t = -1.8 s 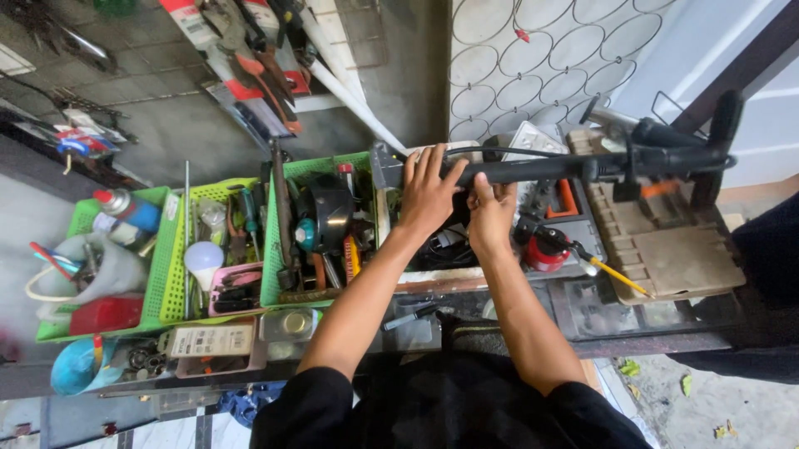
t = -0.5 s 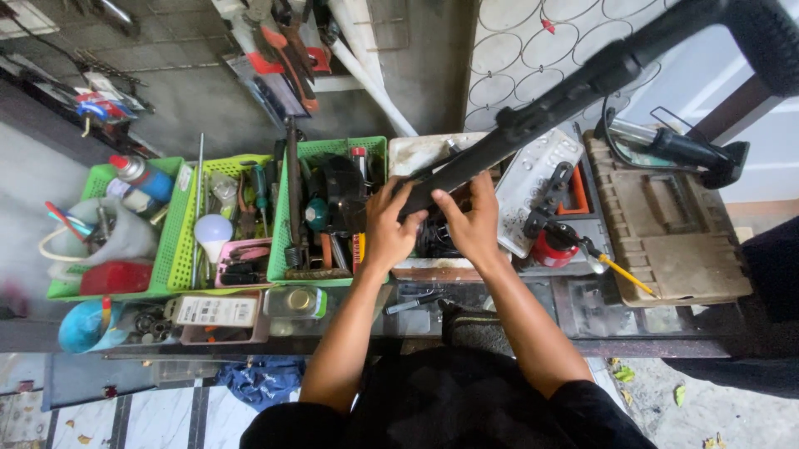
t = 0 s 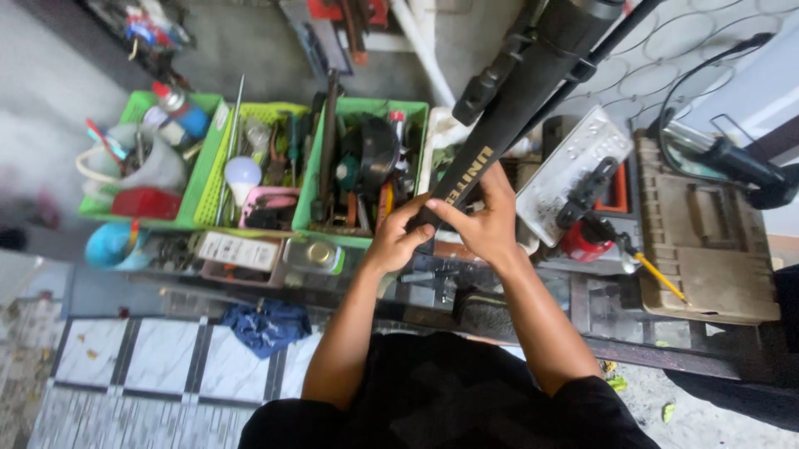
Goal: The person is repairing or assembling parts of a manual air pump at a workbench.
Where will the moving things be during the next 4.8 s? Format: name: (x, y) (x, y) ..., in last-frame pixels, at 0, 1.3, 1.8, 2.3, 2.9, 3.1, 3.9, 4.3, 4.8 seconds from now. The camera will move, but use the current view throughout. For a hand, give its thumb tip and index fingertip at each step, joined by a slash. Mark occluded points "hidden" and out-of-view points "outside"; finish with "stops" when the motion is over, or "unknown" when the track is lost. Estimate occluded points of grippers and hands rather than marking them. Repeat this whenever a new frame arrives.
black United air pump: (514, 106) (384, 164) (315, 198) (243, 203) (259, 191) (247, 202) (312, 236) (323, 255) (325, 271)
dark worn scrub brush: (484, 312) (484, 312) (484, 312) (484, 312) (484, 312) (483, 310) (475, 303) (488, 303) (542, 308)
left hand: (436, 228)/(435, 191) (384, 279)/(379, 250) (329, 230)/(328, 207) (208, 197)/(222, 174) (219, 204)/(266, 188) (232, 213)/(261, 196) (271, 222)/(283, 216) (275, 245)/(287, 233) (271, 268)/(282, 253)
right hand: (430, 201)/(454, 167) (357, 256)/(373, 233) (348, 264)/(360, 232) (344, 307)/(367, 230) (361, 282)/(373, 235) (372, 280)/(369, 228) (438, 303)/(443, 289) (456, 301)/(466, 277) (510, 293)/(523, 273)

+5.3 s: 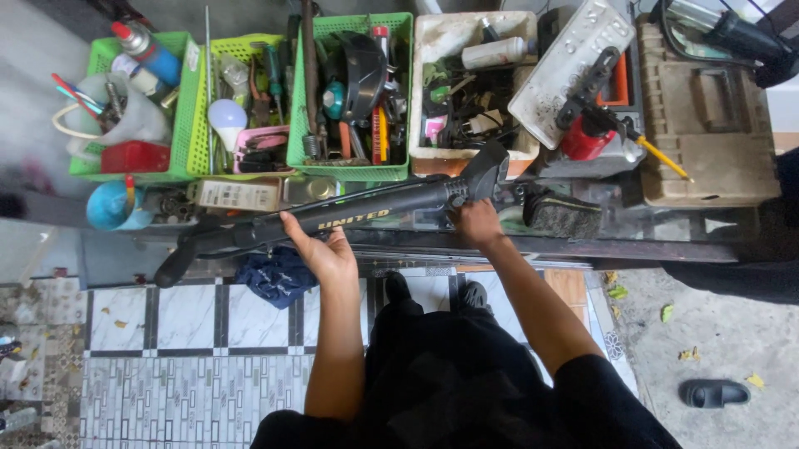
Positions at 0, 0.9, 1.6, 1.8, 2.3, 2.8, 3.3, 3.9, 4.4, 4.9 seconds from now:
black United air pump: (335, 213) (374, 217) (385, 230) (370, 241) (364, 240) (399, 221) (409, 225) (435, 218) (441, 209) (443, 202)
silver marker with black cap: hidden hidden hidden hidden hidden (580, 202) (576, 218) (595, 221) (599, 236) (610, 216)
left hand: (283, 219)/(289, 205) (325, 216)/(332, 204) (339, 233)/(347, 216) (323, 247)/(331, 228) (318, 248)/(326, 232) (354, 222)/(362, 206) (363, 221)/(368, 208) (394, 211)/(395, 204) (396, 202)/(397, 195) (405, 196)/(410, 196)
right hand: (448, 216)/(456, 210) (521, 224)/(530, 212) (527, 220)/(524, 197) (510, 212)/(508, 198) (509, 208)/(511, 191) (572, 212)/(576, 212) (566, 220)/(578, 206) (588, 230)/(594, 205) (576, 223)/(592, 210) (591, 207)/(592, 210)

